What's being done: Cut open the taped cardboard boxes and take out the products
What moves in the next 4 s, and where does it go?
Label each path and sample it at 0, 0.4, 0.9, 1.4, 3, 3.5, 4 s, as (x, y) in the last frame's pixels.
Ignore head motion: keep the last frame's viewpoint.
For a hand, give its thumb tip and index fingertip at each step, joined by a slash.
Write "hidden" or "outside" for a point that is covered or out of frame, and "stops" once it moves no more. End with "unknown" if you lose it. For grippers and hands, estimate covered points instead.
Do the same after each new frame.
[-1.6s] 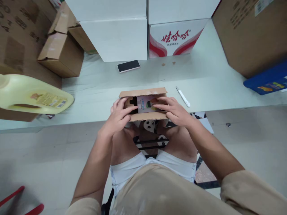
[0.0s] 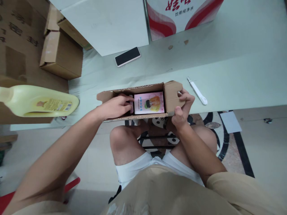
brown cardboard box: (140, 103) (140, 102) (135, 99) (138, 99) (136, 95) (133, 94) (139, 80)
pink product box: (149, 103) (149, 102) (151, 99) (150, 100) (147, 96) (148, 95) hidden
left hand: (132, 108)/(137, 104) (135, 108)/(136, 108) (141, 104)/(137, 107) (139, 99)/(136, 102) (148, 95)/(138, 90) (152, 97)/(141, 99) unknown
right hand: (175, 108)/(179, 99) (176, 107)/(177, 94) (161, 114)/(178, 86) (156, 113)/(166, 88) (152, 114)/(163, 91) (152, 113)/(161, 93) (144, 104)/(146, 87)

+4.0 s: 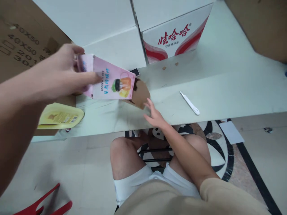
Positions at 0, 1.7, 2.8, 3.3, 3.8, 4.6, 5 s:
brown cardboard box: (139, 94) (107, 84) (107, 84) (107, 84) (111, 84) (224, 37) (227, 26)
pink product box: hidden outside (211, 48) (193, 33) (193, 33) hidden hidden
right hand: (143, 115)/(145, 100) (121, 57)/outside (222, 44)/(215, 53) (178, 57)/(178, 58) (121, 83)/(123, 81) (246, 46)/(248, 39) (254, 17)/(235, 27)

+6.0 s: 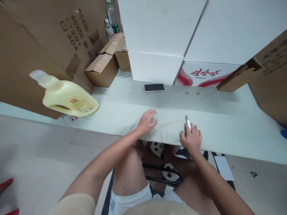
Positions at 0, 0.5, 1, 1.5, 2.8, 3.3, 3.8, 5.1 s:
white utility knife: (188, 124) (187, 123) (188, 123) (199, 123) (216, 123) (218, 117) (203, 113) (221, 110)
brown cardboard box: (102, 70) (104, 70) (110, 80) (151, 112) (176, 122) (178, 123) (178, 124) (181, 124)
left hand: (154, 119)/(156, 113) (108, 73)/(92, 66) (120, 84)/(103, 78) (144, 134)/(140, 121) (168, 126)/(168, 125) (171, 132)/(171, 126) (172, 135)/(172, 128) (170, 133)/(171, 127)
right hand: (182, 131)/(185, 124) (183, 131)/(186, 125) (183, 131)/(186, 124) (192, 131)/(192, 122) (207, 124)/(208, 112) (198, 117)/(195, 122) (187, 111)/(192, 123) (204, 106)/(203, 105)

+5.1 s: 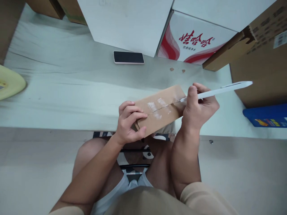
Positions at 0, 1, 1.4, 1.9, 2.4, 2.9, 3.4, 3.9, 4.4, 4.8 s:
white utility knife: (214, 92) (216, 87) (215, 86) (211, 84) (223, 88) (211, 103) (185, 106) stops
brown cardboard box: (161, 110) (161, 109) (161, 109) (159, 107) (161, 108) (160, 107) (164, 103) (179, 114) (178, 108) (189, 108)
left hand: (144, 125)/(146, 118) (144, 124)/(145, 117) (145, 123)/(145, 116) (145, 124)/(142, 116) (145, 124)/(143, 116) (143, 120)/(139, 110) (152, 112)/(148, 107) (174, 130)/(163, 107) (163, 122)/(151, 106) (192, 120)/(183, 113)
right hand: (192, 86)/(191, 85) (197, 80)/(189, 88) (200, 78)/(189, 88) (192, 80)/(185, 87) (205, 81)/(194, 82) (214, 92)/(202, 86) (187, 111)/(187, 100) (177, 138)/(187, 110) (200, 113)/(192, 115) (199, 112)/(190, 115)

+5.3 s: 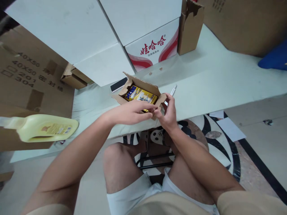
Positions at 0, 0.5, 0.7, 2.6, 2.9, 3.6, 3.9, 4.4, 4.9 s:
brown cardboard box: (140, 97) (141, 96) (140, 96) (120, 92) stops
yellow product box: (141, 97) (140, 97) (139, 97) (122, 113) (123, 113) (66, 117) (87, 148) (74, 118) (54, 73)
left hand: (154, 117)/(155, 118) (132, 96)/(128, 98) (131, 94)/(123, 97) (125, 110)/(125, 112) unknown
right hand: (153, 109)/(162, 95) (160, 103)/(163, 90) (160, 103)/(165, 90) (131, 114)/(140, 102) (131, 107)/(138, 103) (104, 131)/(110, 89) (120, 155)/(107, 131) unknown

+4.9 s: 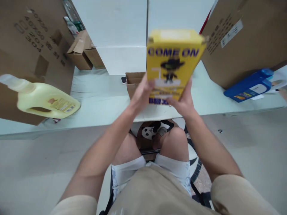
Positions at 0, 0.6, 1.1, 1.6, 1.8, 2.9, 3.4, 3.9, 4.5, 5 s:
brown cardboard box: (136, 85) (136, 85) (136, 85) (136, 85) (136, 85) (199, 74) (196, 65) (194, 58) stops
yellow product box: (172, 67) (196, 81) (189, 69) (185, 63) (185, 63) (185, 63) (185, 63) hidden hidden hidden
left hand: (155, 74)/(154, 72) (144, 113)/(146, 108) (144, 114)/(145, 109) (144, 114)/(145, 109) (144, 114)/(146, 109) (145, 114)/(147, 108) (145, 114)/(146, 108) (145, 115)/(146, 108) (134, 92)/(134, 89) (130, 83)/(127, 76)
right hand: (162, 93)/(177, 68) (200, 86)/(201, 85) (197, 71)/(196, 78) (190, 73)/(190, 72) (178, 71)/(178, 73) (207, 83)/(206, 79) (207, 67)/(201, 69) (177, 85)/(177, 84) (168, 103)/(169, 99) (168, 103)/(169, 99)

